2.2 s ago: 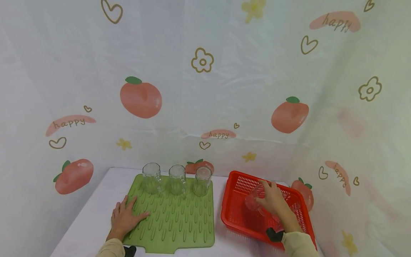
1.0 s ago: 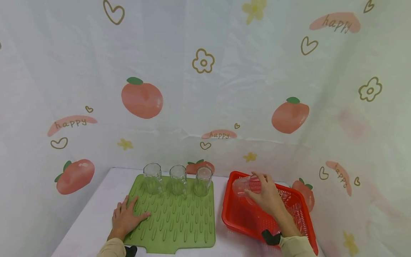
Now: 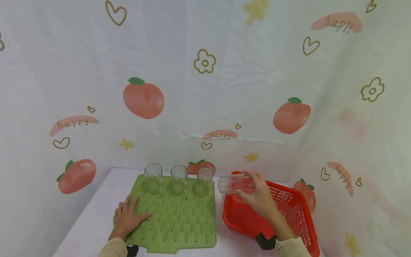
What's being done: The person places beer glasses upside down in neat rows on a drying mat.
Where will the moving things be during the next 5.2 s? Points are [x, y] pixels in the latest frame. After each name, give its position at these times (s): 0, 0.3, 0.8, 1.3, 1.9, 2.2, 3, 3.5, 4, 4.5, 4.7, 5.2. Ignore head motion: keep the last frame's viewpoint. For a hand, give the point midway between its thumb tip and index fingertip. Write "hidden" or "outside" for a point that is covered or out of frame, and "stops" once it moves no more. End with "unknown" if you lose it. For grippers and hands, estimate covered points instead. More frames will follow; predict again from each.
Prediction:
clear glass beer mug: [236, 185] [231, 186] [221, 187] [211, 188] [201, 191] [196, 192] [186, 196] [178, 198] [175, 200] [175, 202] stops
right hand: [237, 183] [232, 184] [225, 185] [217, 187] [208, 189] [203, 192] [193, 195] [187, 198] [183, 199] [181, 201] stops

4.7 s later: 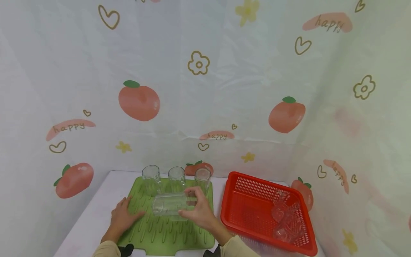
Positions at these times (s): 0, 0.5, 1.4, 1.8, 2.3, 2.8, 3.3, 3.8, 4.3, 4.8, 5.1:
clear glass beer mug: [171, 204] [170, 205] [167, 205] [165, 203] [164, 202] [165, 202] [165, 203] [165, 203] [164, 202] [160, 200] [156, 199]
left hand: [134, 205] [127, 191] [144, 185] [151, 187] [152, 186] [154, 186] [158, 192] [157, 194] [156, 194] [154, 193] [152, 191]
right hand: [179, 203] [178, 205] [175, 205] [174, 203] [173, 203] [173, 202] [174, 203] [170, 205] [171, 204] [174, 202] [177, 200]

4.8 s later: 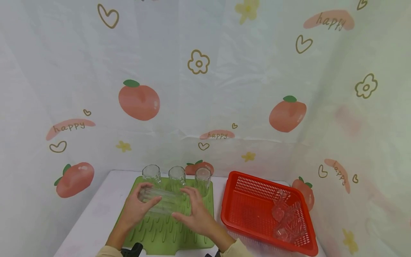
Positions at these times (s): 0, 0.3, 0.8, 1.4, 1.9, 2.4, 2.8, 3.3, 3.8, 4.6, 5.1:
clear glass beer mug: [160, 200] [156, 199] [151, 201] [150, 204] [150, 207] [150, 208] stops
left hand: [154, 192] [152, 191] [152, 194] [153, 197] [154, 199] [154, 201] [154, 201] [155, 196] [140, 188] [124, 193] [122, 201]
right hand: [174, 202] [177, 199] [183, 196] [189, 195] [198, 193] [206, 192] [212, 190] [221, 186] [230, 184] [249, 186] [261, 187]

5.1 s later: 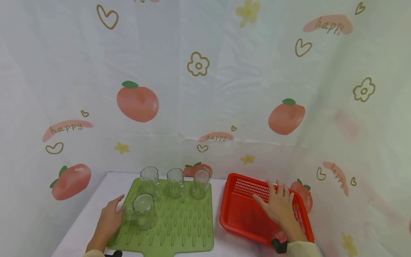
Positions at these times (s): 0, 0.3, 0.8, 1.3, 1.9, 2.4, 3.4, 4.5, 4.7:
clear glass beer mug: [279, 209] [279, 209] [279, 209] [279, 209] [279, 209] [278, 210] hidden [258, 198] [253, 195]
left hand: [119, 203] [121, 213] [132, 217] [131, 221] stops
right hand: [260, 189] [265, 190] [271, 191] [273, 193] [275, 194] [279, 200] unknown

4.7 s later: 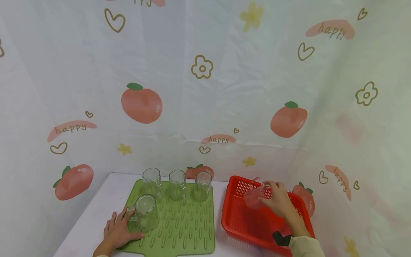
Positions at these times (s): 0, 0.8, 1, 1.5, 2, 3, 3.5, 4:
clear glass beer mug: [258, 196] [248, 192] [245, 192] [236, 193] [227, 193] [212, 196] [209, 199] [207, 200]
right hand: [260, 193] [253, 189] [252, 189] [242, 189] [235, 190] [223, 193] [220, 195] [217, 196]

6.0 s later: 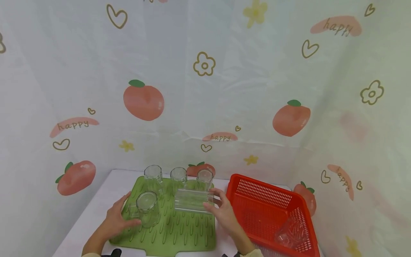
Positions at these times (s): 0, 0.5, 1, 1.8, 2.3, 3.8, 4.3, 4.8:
clear glass beer mug: [194, 201] [189, 202] [186, 202] [181, 201] [179, 203] [179, 205] [180, 209] [178, 212]
left hand: [132, 209] [139, 196] [158, 189] [171, 194] [172, 196] [181, 202] [186, 207] [188, 211]
right hand: [204, 198] [200, 198] [197, 198] [195, 198] [190, 200] [206, 198] [213, 195] [224, 191]

